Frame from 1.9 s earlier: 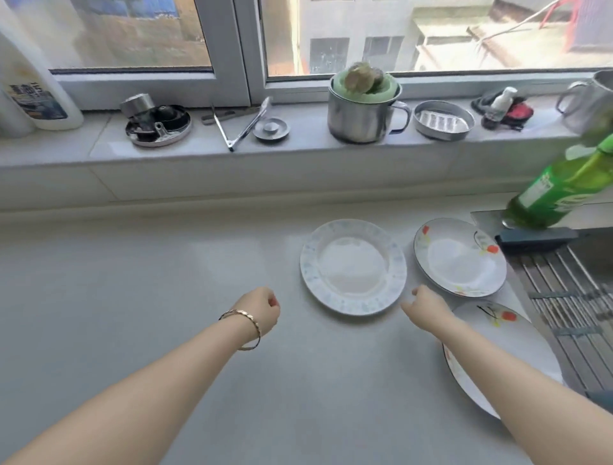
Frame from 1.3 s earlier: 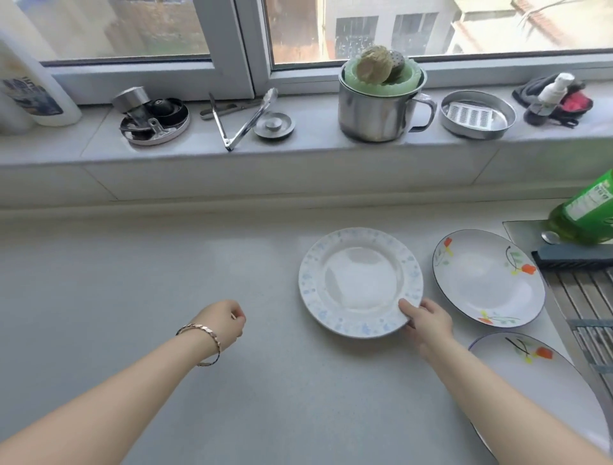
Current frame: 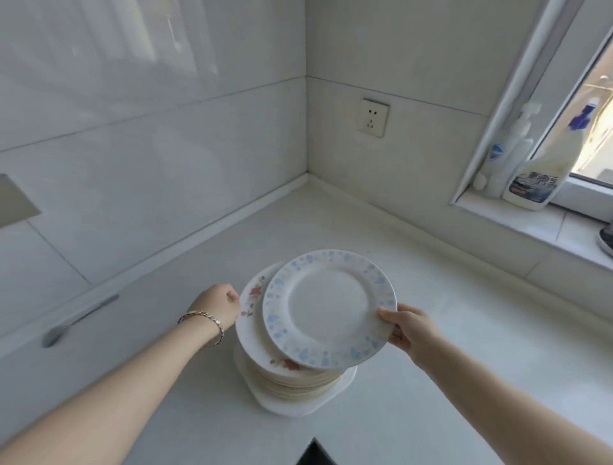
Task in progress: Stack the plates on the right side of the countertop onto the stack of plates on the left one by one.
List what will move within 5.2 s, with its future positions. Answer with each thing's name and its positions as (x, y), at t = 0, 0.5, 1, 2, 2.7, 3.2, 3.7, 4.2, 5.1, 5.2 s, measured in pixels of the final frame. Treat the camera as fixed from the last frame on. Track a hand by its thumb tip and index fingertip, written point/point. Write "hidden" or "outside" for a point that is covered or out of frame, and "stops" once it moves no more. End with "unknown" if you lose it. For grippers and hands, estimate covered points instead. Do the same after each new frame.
white plate with blue-patterned rim: (329, 309) (299, 308) (304, 329) stops
dark-rimmed plate with orange flowers: outside outside outside outside outside outside (578, 400) (321, 302) (299, 307) (299, 307)
left hand: (231, 300)/(238, 306) (228, 294)/(234, 299) (287, 294)/(293, 293) outside outside outside (399, 358)/(406, 370) (226, 312)/(231, 323) (345, 307)/(348, 318) (394, 323)/(399, 334)
right hand: (375, 315)/(374, 309) (350, 310)/(357, 313) (384, 328)/(388, 344) outside unknown

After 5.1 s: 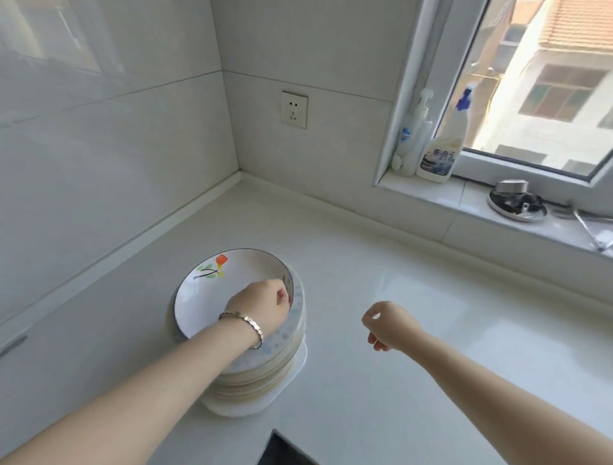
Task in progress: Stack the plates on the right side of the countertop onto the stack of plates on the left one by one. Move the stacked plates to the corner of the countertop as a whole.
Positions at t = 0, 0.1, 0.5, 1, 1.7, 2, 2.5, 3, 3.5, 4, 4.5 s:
dark-rimmed plate with orange flowers: outside outside outside outside outside outside (454, 317) (260, 271) (241, 293) (237, 296) (237, 296)
left hand: (281, 295)/(285, 304) (329, 300)/(335, 309) (532, 363)/(534, 370) outside outside (587, 400)/(590, 411) (350, 319)/(357, 324) (169, 301)/(177, 298) (156, 301)/(164, 295) (147, 344)/(155, 333) (201, 387)/(209, 391)
right hand: (370, 318)/(364, 324) (412, 338)/(404, 343) outside outside outside outside (499, 345)/(496, 333) (305, 282)/(300, 279) (289, 277)/(288, 276) (320, 298)/(318, 312) (298, 360)/(294, 365)

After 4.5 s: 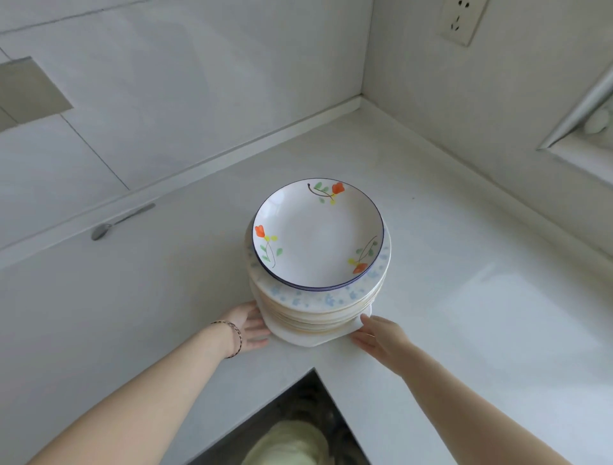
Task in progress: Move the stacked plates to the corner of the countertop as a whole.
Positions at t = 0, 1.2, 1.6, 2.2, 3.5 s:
white plate with blue-patterned rim: (319, 268) (345, 165) (357, 131) (362, 108) (362, 104)
dark-rimmed plate with orange flowers: (318, 240) (344, 135) (358, 100) (364, 81) (364, 73)
dark-rimmed plate with orange flowers: (318, 233) (348, 135) (360, 98) (365, 78) (364, 62)
stack of cream plates: (314, 307) (339, 206) (350, 167) (353, 146) (353, 130)
left hand: (263, 303)/(269, 309) (303, 217)/(302, 209) (318, 180)/(317, 172) (329, 162)/(330, 157) (334, 78)/(332, 78)
right hand: (359, 320)/(353, 324) (378, 223)/(372, 214) (387, 184)/(381, 178) (394, 156)/(392, 154) (397, 80)/(399, 77)

